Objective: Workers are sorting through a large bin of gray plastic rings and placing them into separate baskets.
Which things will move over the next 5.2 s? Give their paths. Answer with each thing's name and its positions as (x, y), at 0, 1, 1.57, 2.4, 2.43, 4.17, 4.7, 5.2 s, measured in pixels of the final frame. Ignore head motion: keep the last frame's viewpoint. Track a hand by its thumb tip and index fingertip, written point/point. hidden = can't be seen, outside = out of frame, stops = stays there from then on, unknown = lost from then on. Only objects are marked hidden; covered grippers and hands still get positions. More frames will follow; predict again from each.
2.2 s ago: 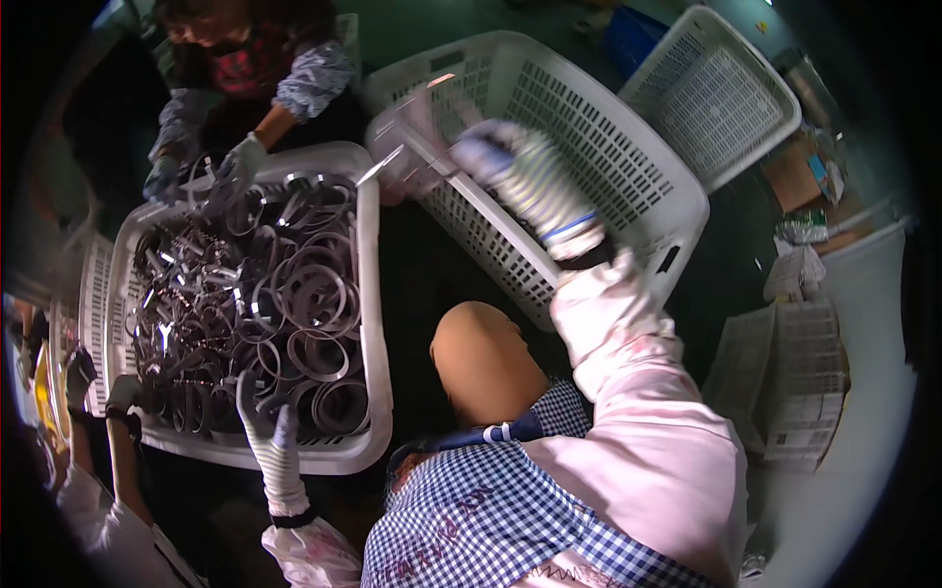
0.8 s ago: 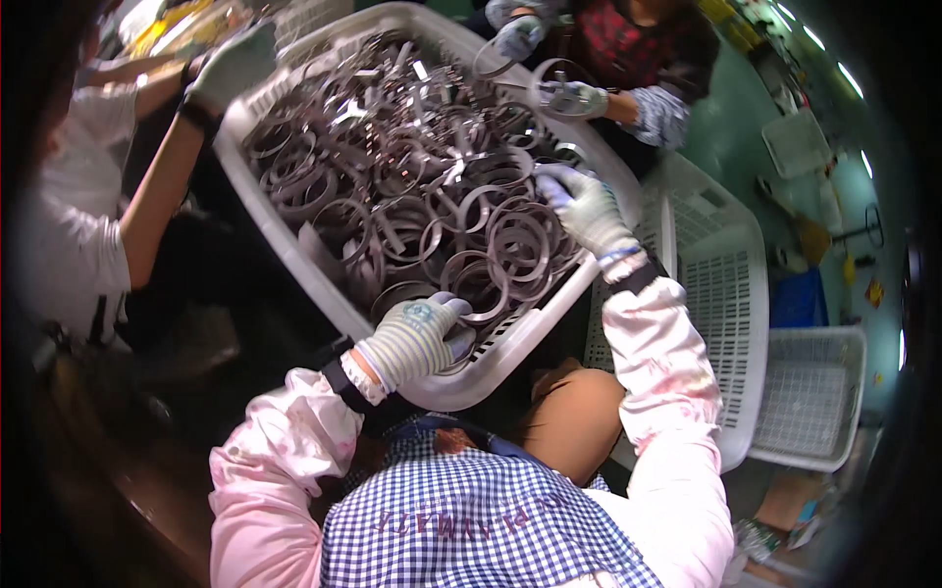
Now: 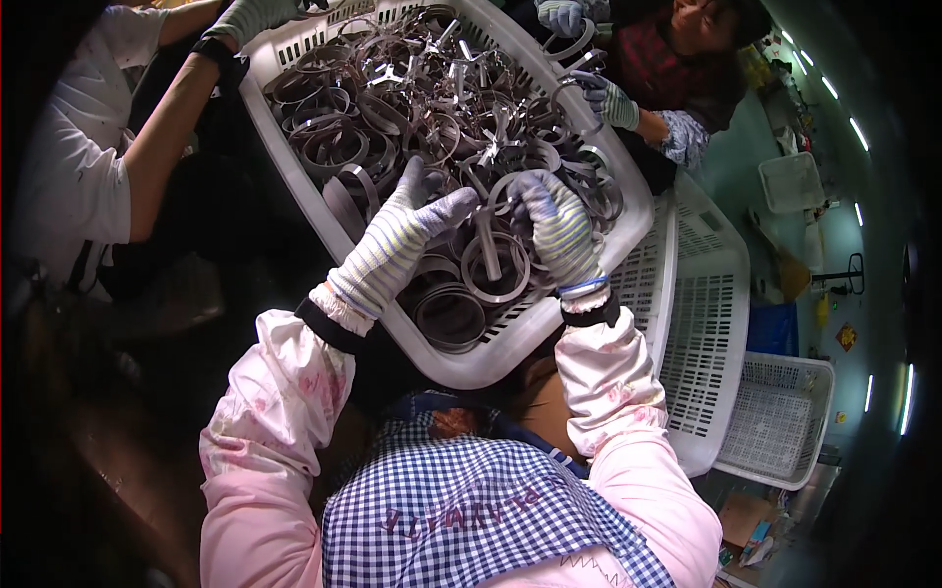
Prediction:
three-pronged metal rack: (483, 228) (483, 253) (468, 253) (461, 251) (461, 250) (438, 239) (465, 222) (497, 249)
gray ring: hidden (511, 216) (480, 226) (482, 192) (484, 192) (450, 220) (469, 217) (509, 238)
gray ring: hidden hidden hidden (524, 209) (528, 206) (501, 228) (540, 203) (542, 199)
left hand: (466, 194)/(427, 167) (472, 255)/(477, 198) (461, 259)/(460, 188) (447, 187)/(473, 186) (446, 185)/(473, 185) (405, 188)/(445, 200) (416, 175)/(481, 190) (470, 209)/(486, 179)
right hand: (524, 178)/(512, 192) (546, 208)/(551, 216) (471, 274)/(487, 259) (501, 274)/(515, 192) (496, 280)/(521, 188) (480, 274)/(501, 213) (566, 210)/(575, 191) (578, 186)/(580, 181)

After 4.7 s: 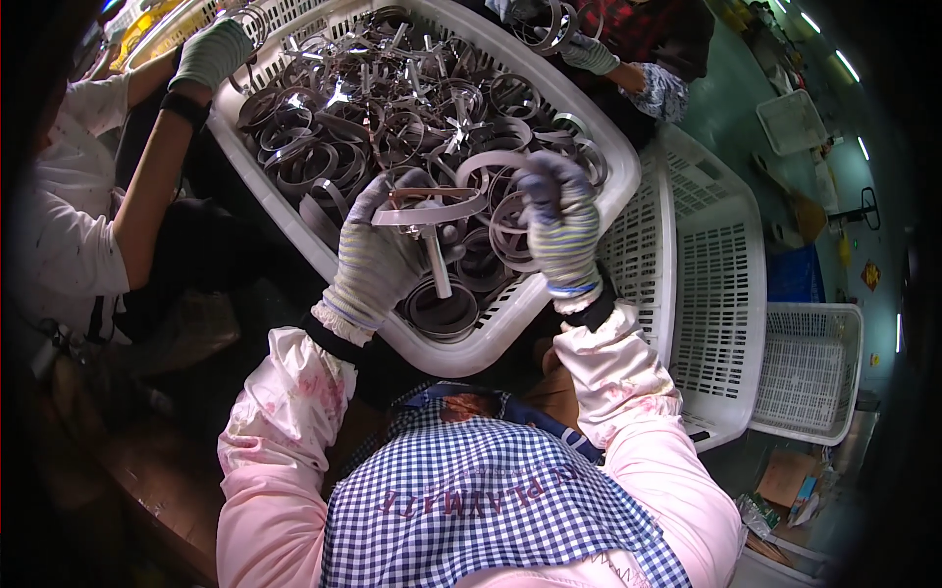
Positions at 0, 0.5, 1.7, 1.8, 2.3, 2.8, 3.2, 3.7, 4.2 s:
three-pronged metal rack: (425, 213) (455, 234) (448, 250) (448, 251) (465, 224) (468, 227) (469, 241) (435, 239) (438, 243)
gray ring: (428, 207) (466, 221) (436, 250) (436, 251) (461, 217) (471, 225) (464, 242) (434, 244) (438, 252)
gray ring: (496, 179) (505, 176) (477, 239) (476, 236) (474, 186) (480, 189) (473, 215) (442, 213) (443, 217)
left hand: (369, 178)/(437, 179) (413, 200)/(437, 167) (430, 232)/(437, 193) (435, 238)/(435, 197) (446, 228)/(428, 180) (447, 239)/(430, 191) (448, 241)/(443, 203) (417, 214)/(453, 222) (431, 226)/(456, 248)
right hand: (524, 182)/(532, 160) (539, 155)/(543, 149) (473, 210)/(461, 208) (471, 207)/(462, 199) (524, 168)/(504, 182) (538, 168)/(513, 186) (506, 181)/(485, 199) (516, 199)/(468, 216) (525, 209)/(472, 226)

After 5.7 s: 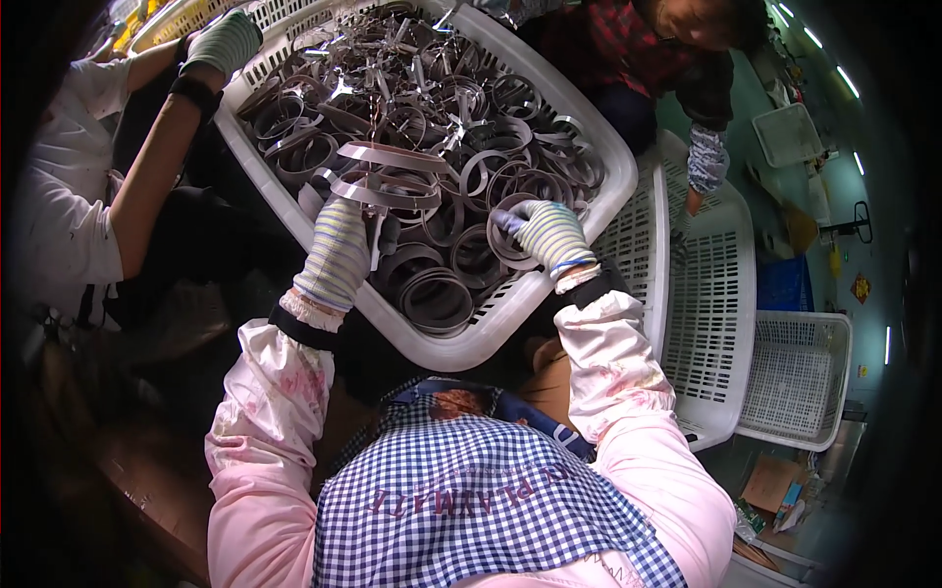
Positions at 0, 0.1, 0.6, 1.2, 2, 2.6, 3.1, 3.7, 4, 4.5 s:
three-pronged metal rack: (386, 184) (383, 183) (399, 187) (412, 202) (449, 232) (442, 227) (434, 212) (438, 217) (663, 186) hidden
gray ring: (384, 191) (383, 192) (396, 196) (411, 208) (426, 236) (422, 232) (413, 222) (417, 227) (644, 179) hidden
gray ring: (393, 157) (391, 158) (408, 164) (425, 177) (460, 229) (452, 221) (442, 205) (446, 212) (669, 188) hidden
gray ring: hidden hidden hidden (560, 173) (501, 215) (476, 211) (475, 185) (473, 197) (690, 197) hidden
left hand: (364, 170)/(392, 192) (358, 171)/(386, 189) (384, 173)/(397, 182) (401, 186)/(409, 188) (434, 226)/(420, 167) (430, 220)/(420, 174) (416, 201)/(408, 167) (417, 207)/(423, 172) (415, 188)/(420, 171) (412, 186)/(414, 166)
right hand: (491, 216)/(516, 218) (489, 202)/(513, 211) (510, 198)/(521, 192) (567, 157)/(573, 144) (492, 186)/(477, 178) (489, 178)/(477, 181) (511, 193)/(475, 185) (503, 196)/(500, 196) (699, 234)/(698, 232) (650, 370)/(657, 367)

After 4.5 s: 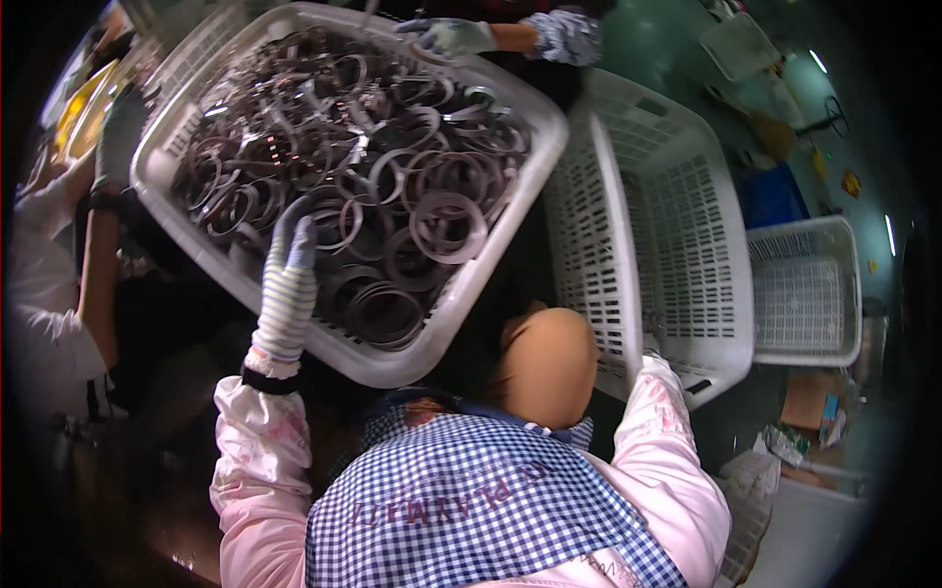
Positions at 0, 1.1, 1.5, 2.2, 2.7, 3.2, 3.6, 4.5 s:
three-pronged metal rack: hidden (375, 65) (303, 221) (272, 240) (331, 267) (345, 285) (351, 260) (288, 297)
gray ring: hidden (423, 232) (423, 232) (417, 228) (447, 187) (377, 259) (357, 250) (296, 276)
left hand: (287, 230)/(290, 207) (288, 240)/(279, 209) (275, 259)/(232, 206) (247, 239)/(230, 215) (342, 281)/(291, 201) (366, 318)/(330, 211) (326, 271)/(314, 217) (217, 238)/(268, 228)
right hand: (621, 313)/(628, 308) (403, 56)/(397, 53) (356, 221)/(344, 224) (410, 245)/(420, 237) (428, 154)/(404, 145) (370, 227)/(352, 217) (362, 228)/(358, 196) (325, 310)/(317, 270)

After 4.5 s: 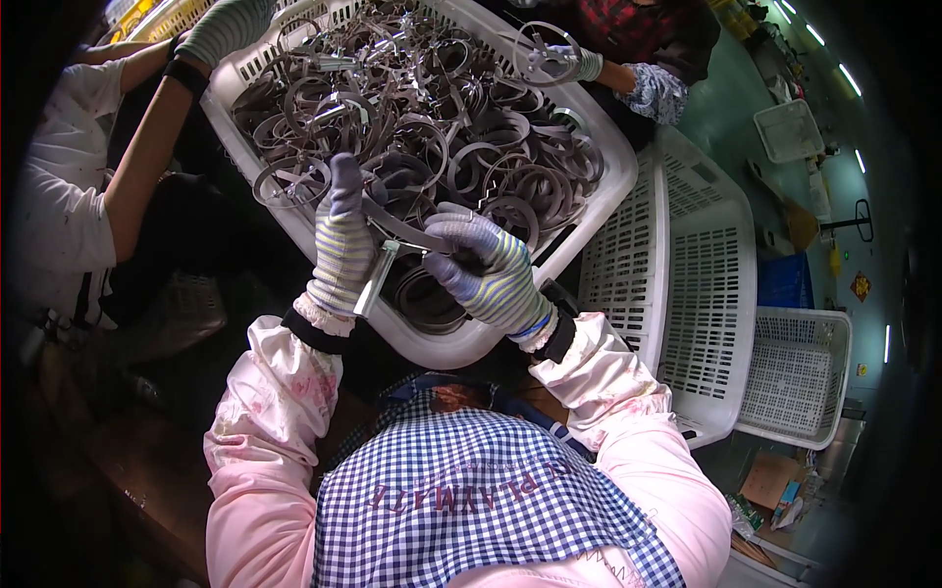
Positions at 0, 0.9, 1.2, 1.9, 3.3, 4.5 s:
three-pronged metal rack: (393, 243) (423, 209) (414, 208) (385, 183) (443, 205) (453, 223)
gray ring: (408, 226) (435, 192) (421, 188) (388, 168) (432, 204) (447, 222)
gray ring: hidden hidden hidden (512, 196) (517, 172) (504, 190)
left hand: (339, 159)/(388, 171) (373, 165)/(434, 194) (358, 158)/(422, 193) (312, 148)/(381, 173) (467, 261)/(456, 209) (469, 251)/(461, 240)
right hand: (430, 268)/(436, 228) (435, 253)/(464, 171) (440, 244)/(446, 207) (512, 204)/(512, 170) (560, 162)/(562, 153) (508, 211)/(519, 140)

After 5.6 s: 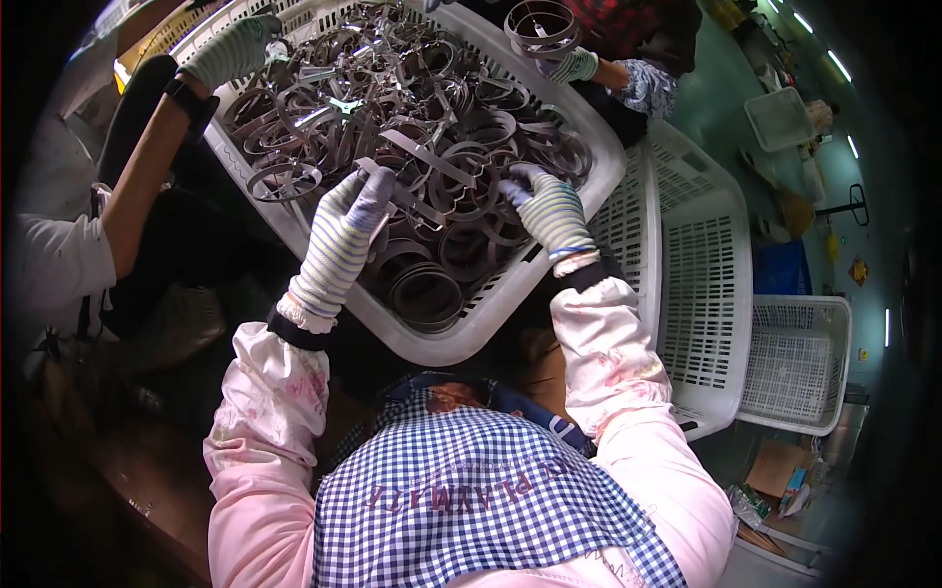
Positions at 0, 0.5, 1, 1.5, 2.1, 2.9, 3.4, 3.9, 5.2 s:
three-pronged metal rack: (409, 191) (406, 195) (414, 192) (402, 192) (432, 203) (440, 200) (434, 200) (400, 174) (645, 164)
gray ring: (400, 196) (399, 202) (406, 198) (399, 198) (419, 212) (422, 213) (419, 213) (394, 195) (635, 165)
gray ring: (428, 159) (428, 168) (430, 160) (417, 164) (449, 189) (455, 191) (447, 185) (411, 153) (661, 163)
gray ring: hidden hidden (460, 184) (438, 225) (496, 165) (483, 174) (476, 162) (424, 122) (681, 166)
left hand: (381, 170)/(392, 198) (384, 181)/(394, 194) (369, 162)/(391, 200) (356, 168)/(383, 195) (416, 206)/(423, 206) (438, 218)/(442, 206) (371, 181)/(410, 205) (326, 164)/(388, 183) (378, 191)/(405, 206)
right hand: (500, 187)/(515, 170) (490, 178)/(503, 174) (486, 173)/(491, 168) (468, 207)/(465, 175) (536, 153)/(537, 134) (488, 181)/(502, 155) (557, 144)/(541, 130) (463, 193)/(473, 160) (692, 201)/(686, 197)

